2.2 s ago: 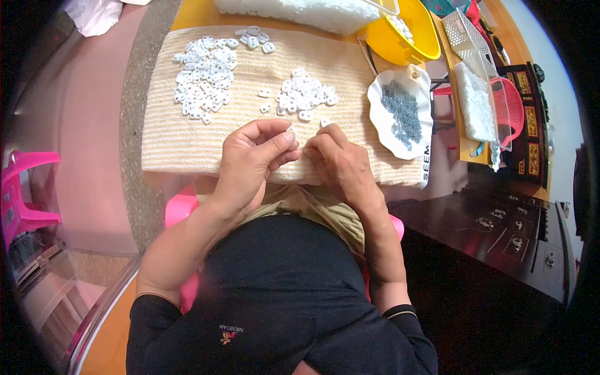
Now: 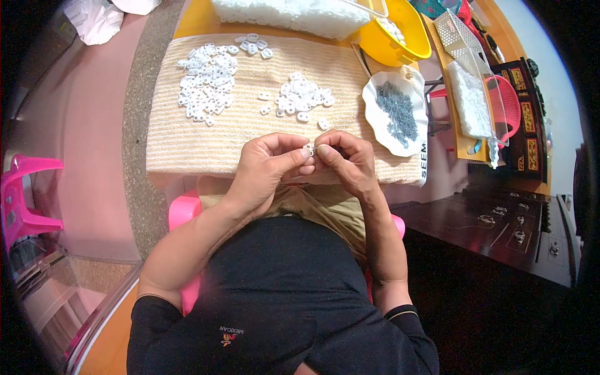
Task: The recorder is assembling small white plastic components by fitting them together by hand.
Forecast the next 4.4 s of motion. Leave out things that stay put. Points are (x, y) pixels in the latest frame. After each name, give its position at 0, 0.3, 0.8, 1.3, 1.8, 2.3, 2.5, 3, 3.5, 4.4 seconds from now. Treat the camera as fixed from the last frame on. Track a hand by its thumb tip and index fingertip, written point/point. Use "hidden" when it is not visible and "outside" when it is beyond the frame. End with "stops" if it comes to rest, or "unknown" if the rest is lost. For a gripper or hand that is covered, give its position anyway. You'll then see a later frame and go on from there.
right hand: (321, 149)/(317, 150) (320, 151)/(316, 151) (319, 150)/(316, 152) (316, 148)/(312, 150) (316, 148)/(311, 154) (317, 146)/(308, 154) (316, 144)/(309, 148) (320, 144)/(310, 143) (335, 133)/(331, 128) (329, 131)/(332, 128)

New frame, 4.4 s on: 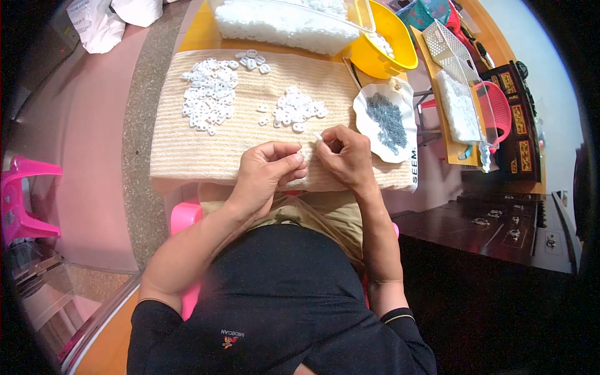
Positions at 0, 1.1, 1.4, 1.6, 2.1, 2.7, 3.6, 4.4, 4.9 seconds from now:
white oval two-hole cord-lock housing: (319, 138) (326, 137) (316, 148) (309, 155) (308, 154) (306, 154) (308, 152) (315, 151) (315, 151)
right hand: (322, 141)/(326, 138) (331, 144)/(327, 133) (322, 154)/(316, 141) (315, 161)/(307, 148) (314, 165)/(303, 154) (311, 168)/(303, 156) (312, 163)/(303, 153) (320, 162)/(311, 147) (319, 162)/(311, 147)

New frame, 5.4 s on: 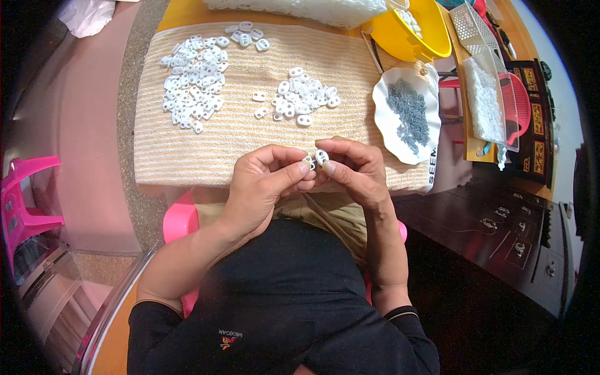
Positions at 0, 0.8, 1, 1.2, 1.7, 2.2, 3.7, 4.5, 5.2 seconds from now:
white oval two-hole cord-lock housing: (322, 157) (318, 162) (319, 163) (320, 165) (320, 173) (317, 174) (334, 198) hidden hidden
left hand: (302, 164)/(303, 156) (306, 166)/(307, 158) (307, 167)/(308, 159) (308, 168)/(309, 159) (310, 176)/(305, 173) (315, 175)/(310, 174) (330, 196)/(330, 197) (325, 184)/(327, 189) (329, 186)/(332, 183)
right hand: (326, 165)/(317, 146) (321, 174)/(313, 152) (324, 172)/(314, 151) (327, 177)/(315, 153) (324, 187)/(315, 162) (323, 185)/(315, 162) (329, 209)/(331, 190) (396, 118)/(397, 109) (274, 58)/(278, 35)

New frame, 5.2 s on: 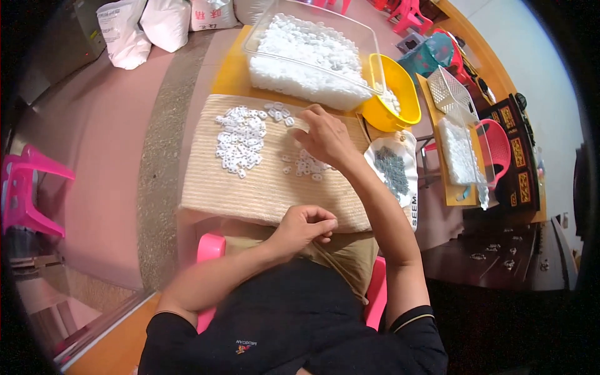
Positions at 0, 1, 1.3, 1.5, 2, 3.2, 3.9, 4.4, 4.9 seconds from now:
handful of assembled white cord locks: (279, 112) (296, 113) (299, 118) (301, 118) (306, 113) (366, 187) (367, 188) (374, 189) (371, 191)
left hand: (333, 222)/(335, 222) (338, 226)/(338, 227) (336, 226)/(337, 226) (336, 224)/(336, 226) (329, 218)/(329, 218) (266, 114)/(265, 110) (303, 151)/(305, 144) (322, 191)/(320, 184) (320, 167)/(316, 163)
right hand: (297, 131)/(300, 115) (291, 119)/(295, 114) (290, 120)/(300, 116) (290, 119)/(301, 116) (298, 111)/(307, 111) (356, 178)/(356, 187) (365, 174)/(363, 186) (379, 167)/(373, 182) (376, 168)/(371, 183)

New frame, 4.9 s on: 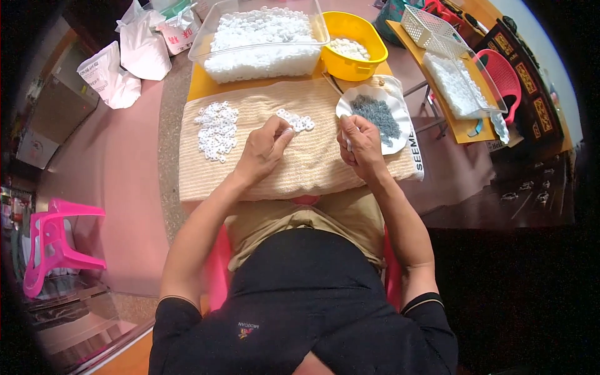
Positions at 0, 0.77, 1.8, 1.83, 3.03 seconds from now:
handful of assembled white cord locks: (349, 142) (337, 139) (326, 160) stops
left hand: (290, 132)/(288, 130) (311, 144)/(308, 137) (310, 172)/(308, 159) (310, 172)/(308, 159) (304, 170)/(306, 165)
right hand: (345, 116)/(347, 134) (325, 134)/(333, 140) (332, 152)/(334, 143) (335, 151)/(337, 143) (476, 136)/(477, 127)

